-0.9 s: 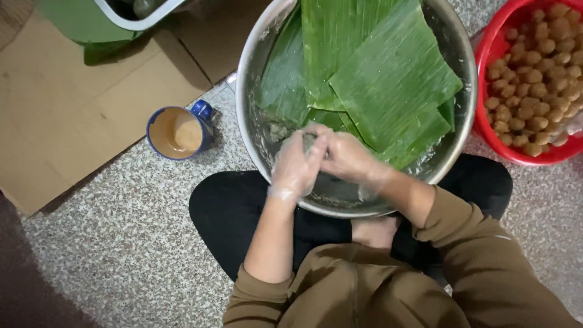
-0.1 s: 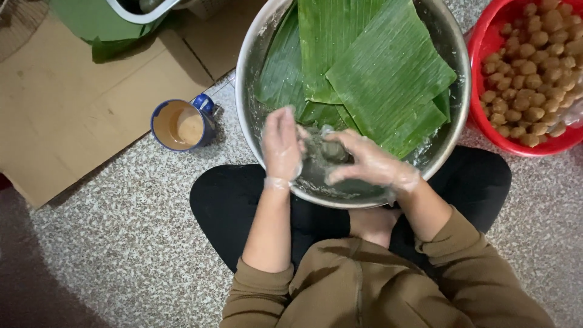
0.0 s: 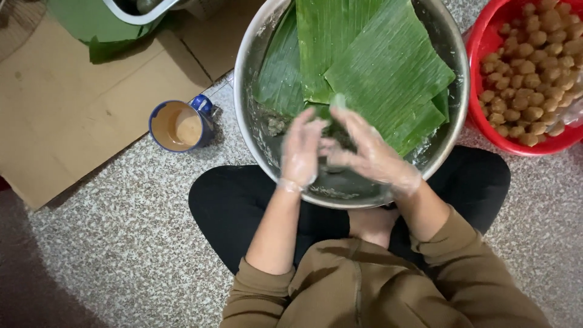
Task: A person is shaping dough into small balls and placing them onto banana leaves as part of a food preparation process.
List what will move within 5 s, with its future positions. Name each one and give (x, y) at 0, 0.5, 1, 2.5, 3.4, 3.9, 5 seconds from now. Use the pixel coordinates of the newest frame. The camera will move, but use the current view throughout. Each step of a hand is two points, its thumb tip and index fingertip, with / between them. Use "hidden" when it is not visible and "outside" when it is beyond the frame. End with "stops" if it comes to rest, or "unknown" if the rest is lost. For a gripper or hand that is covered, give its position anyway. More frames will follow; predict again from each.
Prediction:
gray-green dough ball: (328, 149) (330, 151) (333, 153) (329, 137) (349, 149) (355, 155) (349, 161)
left hand: (317, 125)/(313, 109) (279, 129)/(304, 108) (320, 131)/(331, 125) (341, 143)/(341, 130) (340, 153)/(345, 145) (360, 168)/(362, 134) (345, 165)/(340, 147)
right hand: (324, 163)/(326, 112) (280, 156)/(287, 93) (327, 111)/(336, 59) (508, 134)/(526, 131) (356, 165)/(366, 154) (359, 162)/(349, 144) (356, 170)/(355, 157)

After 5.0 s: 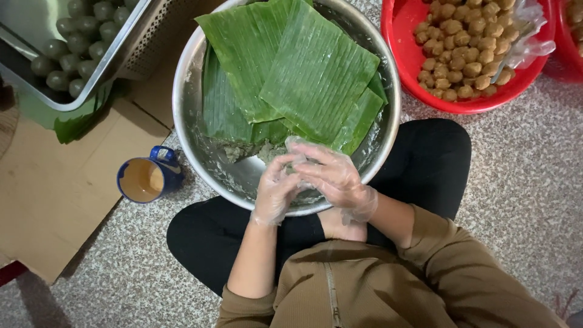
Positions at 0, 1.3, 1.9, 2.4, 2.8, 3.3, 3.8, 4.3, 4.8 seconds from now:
left hand: (302, 173)/(295, 157) (304, 180)/(299, 161) (291, 165)/(295, 162) (298, 172)/(306, 167) (289, 166)/(300, 184) (300, 173)/(298, 156) (279, 158)/(291, 151) (289, 157)/(294, 157) (291, 166)/(295, 150)
right hand: (299, 179)/(291, 167) (307, 186)/(302, 158) (306, 187)/(294, 158) (308, 185)/(299, 167) (306, 190)/(300, 175) (310, 174)/(307, 166) (294, 167)/(292, 158) (296, 179)/(287, 151) (304, 166)/(297, 156)

